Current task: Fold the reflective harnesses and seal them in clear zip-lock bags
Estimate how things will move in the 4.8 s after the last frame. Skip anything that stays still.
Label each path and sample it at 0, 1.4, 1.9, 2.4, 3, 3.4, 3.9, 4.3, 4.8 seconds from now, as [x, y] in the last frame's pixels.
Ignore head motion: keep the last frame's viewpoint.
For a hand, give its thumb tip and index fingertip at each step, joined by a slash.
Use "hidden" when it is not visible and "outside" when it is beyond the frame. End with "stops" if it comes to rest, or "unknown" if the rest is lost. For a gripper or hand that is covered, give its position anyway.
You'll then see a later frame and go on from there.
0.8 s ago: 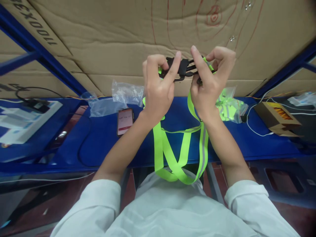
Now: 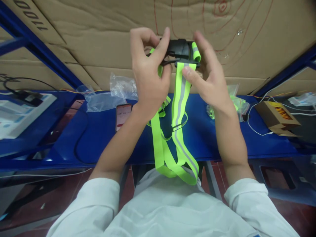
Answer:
neon yellow reflective harness: [177, 118] [181, 111] [181, 113] [176, 114] [175, 119] [183, 118] [184, 111] [183, 114] [174, 117]
left hand: [163, 63]/[173, 27] [193, 89]/[193, 77] [199, 104]/[197, 102] [199, 104]/[192, 109] [197, 105]/[195, 104] [197, 116]/[203, 108] [199, 109]/[198, 104] [196, 119]/[201, 114] [194, 113]/[194, 108]
right hand: [182, 72]/[181, 37] [187, 63]/[189, 49] [190, 71]/[192, 70] [192, 69]/[189, 69] [177, 93]/[174, 82] [188, 87]/[186, 83] [198, 64]/[192, 76] [201, 66]/[194, 76] [186, 73]/[185, 80]

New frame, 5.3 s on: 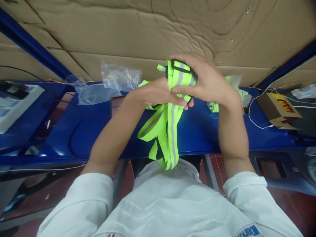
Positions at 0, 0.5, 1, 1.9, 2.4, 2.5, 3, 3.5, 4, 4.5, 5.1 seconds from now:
neon yellow reflective harness: [172, 112] [192, 95] [174, 97] [181, 84] [179, 82] [182, 81] [194, 71] [200, 70] [212, 57] [197, 64] [187, 76]
left hand: [190, 108]/[191, 101] [203, 105]/[207, 104] [190, 101]/[198, 103] [188, 98]/[185, 100] [189, 97]/[187, 97] [188, 100]/[190, 96] [186, 94]/[190, 91] [189, 104]/[192, 90] [172, 107]/[186, 83] [194, 99]/[195, 88] [188, 104]/[189, 98]
right hand: [173, 90]/[164, 63] [206, 52]/[198, 63] [178, 58]/[178, 65] [181, 79]/[179, 73] [176, 81]/[182, 75] [178, 79]/[184, 70] [191, 59]/[197, 52] [206, 60]/[205, 46] [218, 50]/[222, 33] [195, 66]/[194, 33] [186, 56]/[180, 50]

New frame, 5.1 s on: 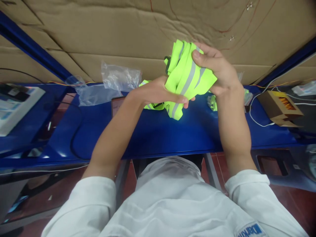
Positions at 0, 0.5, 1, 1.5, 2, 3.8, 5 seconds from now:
neon yellow reflective harness: [189, 76] [188, 72] [179, 76] [180, 77] [183, 68] [190, 66] [186, 39]
left hand: [190, 104]/[190, 97] [190, 105]/[190, 102] [192, 92]/[188, 88] [191, 97]/[191, 83] [194, 96]/[193, 88] [191, 97]/[183, 94] [187, 67]/[185, 48]
right hand: [188, 56]/[181, 50] [191, 46]/[186, 44] [173, 91]/[168, 45] [179, 63]/[175, 46] [185, 44]/[185, 54] [185, 62]/[183, 54] [182, 45]/[171, 43]

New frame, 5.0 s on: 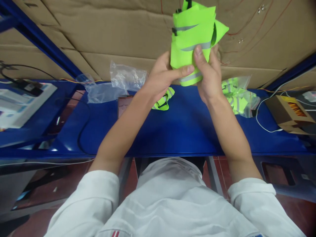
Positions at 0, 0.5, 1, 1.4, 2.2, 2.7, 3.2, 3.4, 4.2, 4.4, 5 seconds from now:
neon yellow reflective harness: [195, 41] [191, 42] [200, 90] [188, 103] [186, 117] [191, 108] [194, 98] [186, 103] [178, 90] [178, 93] [182, 102]
clear zip-lock bag: [128, 77] [128, 77] [130, 78] [157, 73] [182, 85] [180, 83] [189, 75] [178, 79] [176, 80] [181, 93] [186, 102]
right hand: [191, 46]/[180, 44] [191, 49]/[182, 47] [201, 92]/[199, 86] [190, 109]/[184, 99] [182, 115]/[188, 118] [189, 104]/[187, 99] [197, 95]/[194, 96] [187, 102]/[189, 97] [186, 102]/[182, 106] [185, 99]/[188, 114] [187, 112]/[189, 94]

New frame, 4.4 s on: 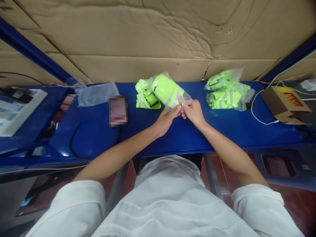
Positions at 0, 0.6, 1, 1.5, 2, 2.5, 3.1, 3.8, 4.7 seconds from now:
neon yellow reflective harness: [168, 91] [170, 99] [169, 114] [162, 120] [163, 117] [164, 119] [165, 119] [166, 120] [167, 122]
clear zip-lock bag: [167, 90] [169, 99] [167, 110] [162, 114] [162, 113] [163, 114] [164, 114] [165, 116] [167, 118]
left hand: [181, 104]/[184, 105] [156, 86]/[174, 116] [163, 109]/[160, 88] [157, 97]/[163, 100] [158, 96]/[164, 97] [155, 96]/[167, 94] [155, 97]/[169, 91] [157, 100]/[172, 93] [165, 107]/[179, 99]
right hand: [175, 96]/[180, 112] [176, 110]/[178, 90] [180, 99]/[176, 98] [185, 95]/[186, 99] [183, 97]/[183, 100] [182, 100]/[185, 102] [181, 101]/[183, 103] [178, 104]/[182, 106] [175, 109]/[178, 110]

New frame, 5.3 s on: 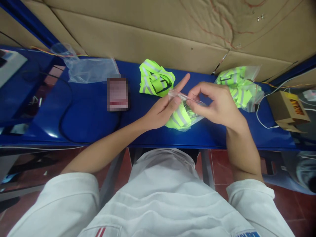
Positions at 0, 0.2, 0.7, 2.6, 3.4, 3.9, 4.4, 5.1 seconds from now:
neon yellow reflective harness: [182, 115] [181, 116] [180, 119] [223, 73] stops
clear zip-lock bag: [185, 111] [183, 111] [182, 113] [227, 70] stops
neon yellow reflective harness: [156, 78] [156, 78] [156, 78] [157, 78] [175, 90] [176, 99] [184, 98] [175, 93]
left hand: [181, 100]/[192, 80] [183, 103]/[194, 80] [191, 119]/[192, 76] [170, 101]/[169, 81] [173, 104]/[182, 98] [173, 112]/[177, 98] [169, 106]/[175, 103] [184, 106]/[180, 93]
right hand: [186, 103]/[191, 104] [184, 104]/[189, 104] [182, 103]/[185, 106] [248, 52]/[251, 50] [183, 106]/[175, 94] [189, 100]/[183, 100] [191, 100]/[197, 90] [192, 96]/[190, 85]

